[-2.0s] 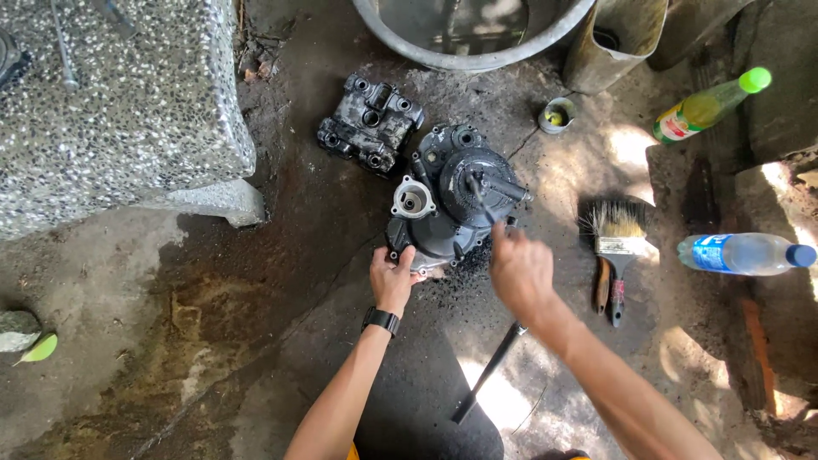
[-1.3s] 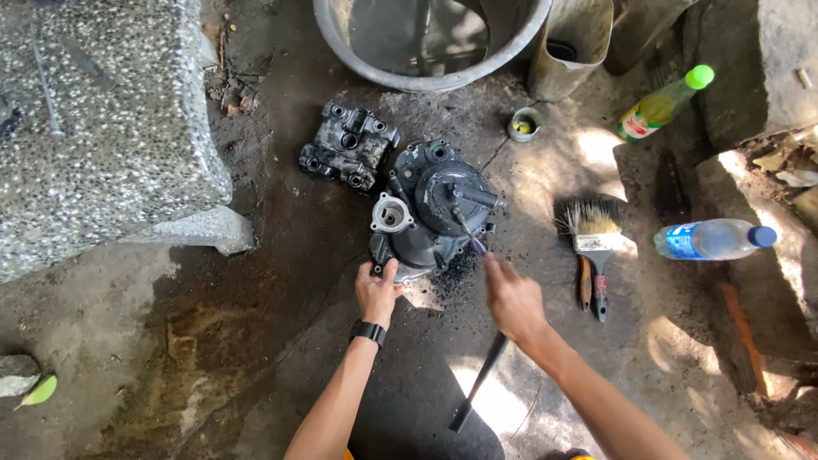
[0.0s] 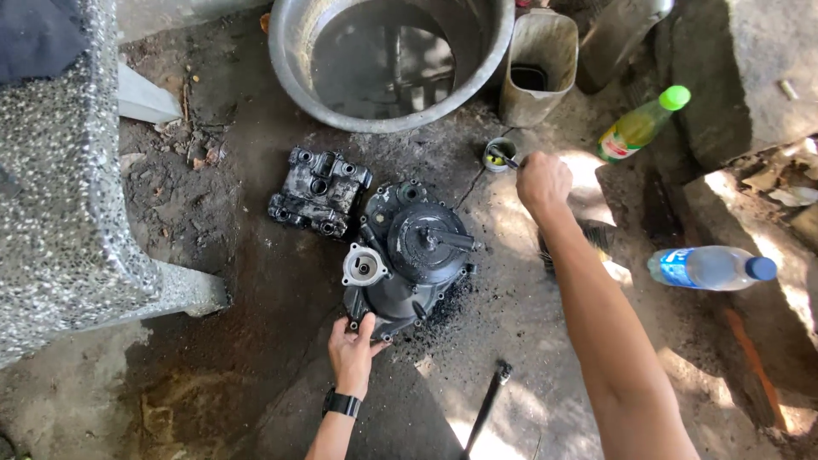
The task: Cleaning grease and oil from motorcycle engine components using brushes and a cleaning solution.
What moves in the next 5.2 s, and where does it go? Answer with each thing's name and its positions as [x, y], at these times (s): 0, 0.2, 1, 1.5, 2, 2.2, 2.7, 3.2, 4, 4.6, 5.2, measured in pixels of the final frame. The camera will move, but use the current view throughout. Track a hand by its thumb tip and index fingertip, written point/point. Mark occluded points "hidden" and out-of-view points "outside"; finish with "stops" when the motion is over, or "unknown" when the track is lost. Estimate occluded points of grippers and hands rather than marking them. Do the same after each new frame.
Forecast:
blue and white toothbrush: [510, 161] [513, 164] [403, 277] [398, 272] [399, 267] [408, 285] [410, 291] [401, 290] [416, 310] [428, 266] [438, 278]
right hand: [526, 168]/[529, 170] [528, 167]/[529, 169] [419, 300]/[419, 299] [408, 296]/[414, 300] [409, 284]/[411, 287] [424, 311]/[421, 311] [422, 312]/[421, 306] [423, 329]/[415, 307] [435, 358]/[432, 321] [441, 287]/[440, 275] [454, 297]/[450, 285]

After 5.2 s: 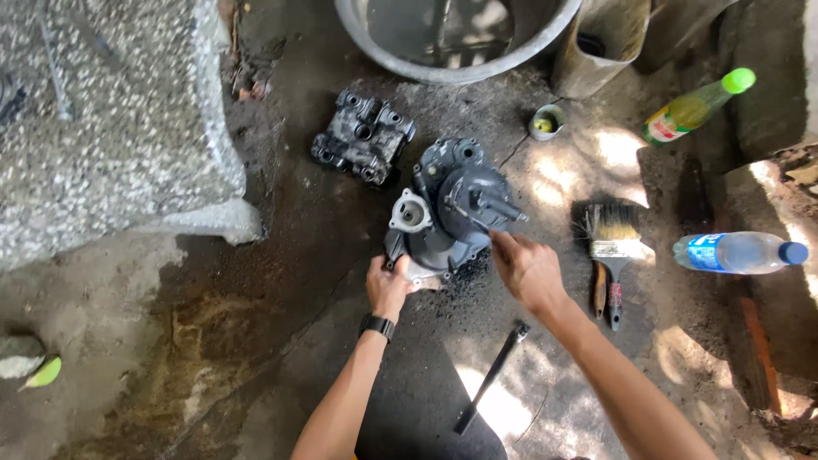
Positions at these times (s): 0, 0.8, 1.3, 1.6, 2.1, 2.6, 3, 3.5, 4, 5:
black engine clutch cover: [449, 211] [429, 202] [422, 203] [413, 207] [410, 206] stops
blue and white toothbrush: [482, 226] [534, 259] [521, 270] [573, 166] [541, 123] [536, 199] [493, 234] [496, 218] [491, 217] [497, 204]
left hand: [408, 258]/[391, 256] [372, 232]/[374, 240] [368, 238]/[376, 243] [358, 245]/[368, 253] stops
right hand: [496, 245]/[492, 234] [551, 294]/[552, 279] [528, 298]/[526, 289] [579, 185]/[582, 179] [558, 127]/[554, 142] [553, 219]/[547, 214] [507, 250]/[506, 240] [508, 238]/[507, 229] [498, 238]/[498, 229] [510, 230]/[501, 224]

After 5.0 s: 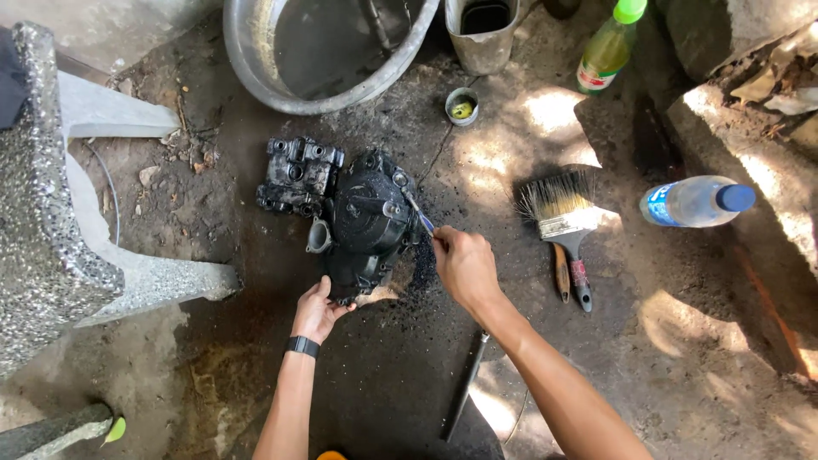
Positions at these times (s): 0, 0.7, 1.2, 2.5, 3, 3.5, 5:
blue and white toothbrush: [423, 218] [474, 114] [456, 108] [422, 200] [422, 206] [436, 214] [433, 222]
right hand: [441, 242]/[433, 237] [485, 119]/[491, 119] [475, 111]/[479, 122] [440, 198]/[437, 192] [438, 206]/[438, 203] [451, 220]/[450, 213] [454, 241]/[456, 230]

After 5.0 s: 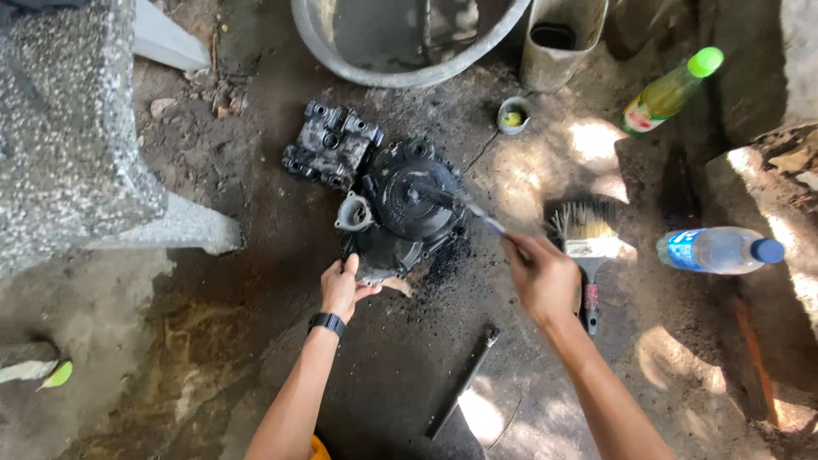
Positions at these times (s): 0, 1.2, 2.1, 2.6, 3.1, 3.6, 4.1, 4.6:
blue and white toothbrush: [489, 222] [531, 209] [455, 221] [456, 220] [462, 220] [466, 220] [478, 258] [470, 244]
left hand: [354, 254]/[361, 262] [356, 252]/[371, 261] [362, 250]/[379, 258] [364, 250]/[379, 253] [367, 252]/[378, 256] [365, 252]/[376, 253] [366, 250]/[373, 252] [369, 255]/[368, 254]
right hand: [509, 245]/[511, 235] [543, 229]/[541, 220] [449, 256]/[449, 253] [441, 250]/[448, 249] [447, 243]/[455, 244] [450, 248]/[459, 249] [473, 296]/[476, 289] [469, 253]/[471, 250]

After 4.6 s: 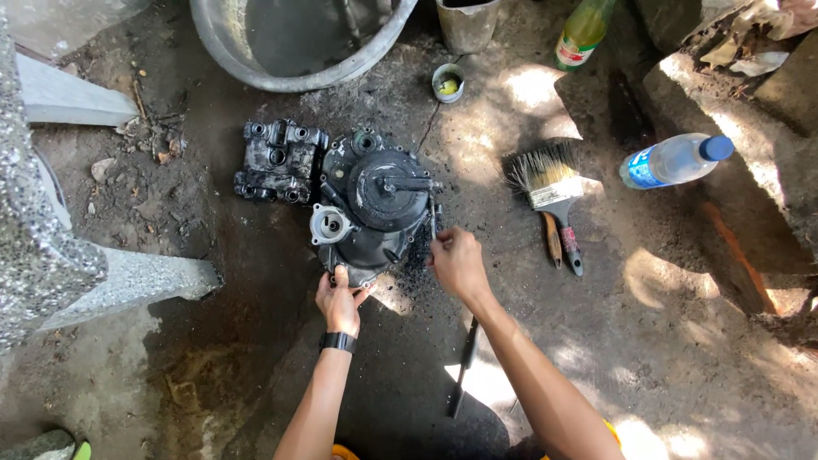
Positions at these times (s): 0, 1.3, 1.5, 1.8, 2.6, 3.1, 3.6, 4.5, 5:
black engine clutch cover: [372, 207] [368, 206] [367, 208] [366, 210] [354, 203] [360, 197] [362, 200] stops
blue and white toothbrush: [433, 230] [452, 245] [460, 230] [445, 237] [450, 86] [474, 173] [433, 213] [417, 206] [408, 211]
left hand: [340, 267]/[339, 266] [333, 265]/[339, 265] [332, 264]/[340, 266] [330, 264]/[342, 266] [314, 261]/[334, 257] [322, 254]/[343, 255] [325, 257]/[345, 255] [333, 260]/[349, 259] [337, 260]/[355, 261]
right hand: [434, 239]/[437, 236] [466, 275]/[465, 265] [471, 255]/[474, 247] [458, 264]/[457, 257] [468, 83]/[468, 90] [493, 187]/[488, 174] [453, 232]/[450, 220] [425, 233]/[424, 221] [413, 236]/[413, 226]

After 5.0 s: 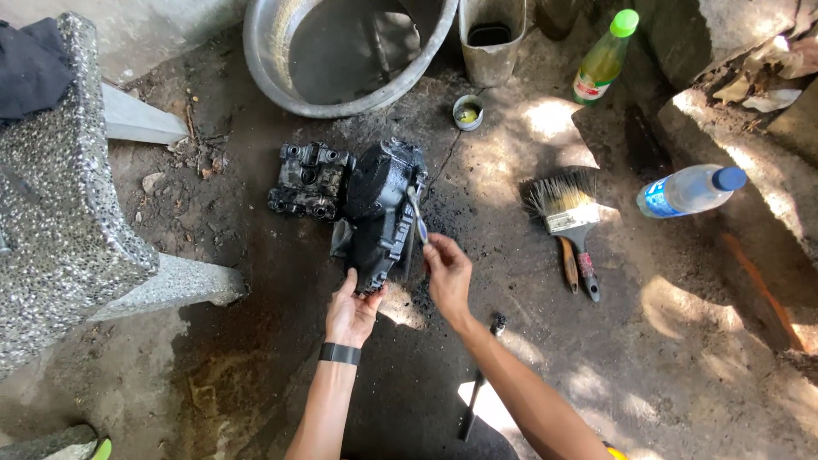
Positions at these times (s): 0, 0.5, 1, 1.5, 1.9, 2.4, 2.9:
blue and white toothbrush: [421, 225] [458, 224] [463, 226] [446, 236] [445, 245] stops
right hand: [424, 248]/[424, 239] [482, 244]/[477, 233] [481, 248]/[480, 238] [458, 262]/[455, 265] [456, 279]/[457, 270] [454, 256]/[451, 254] [447, 259]/[446, 258]

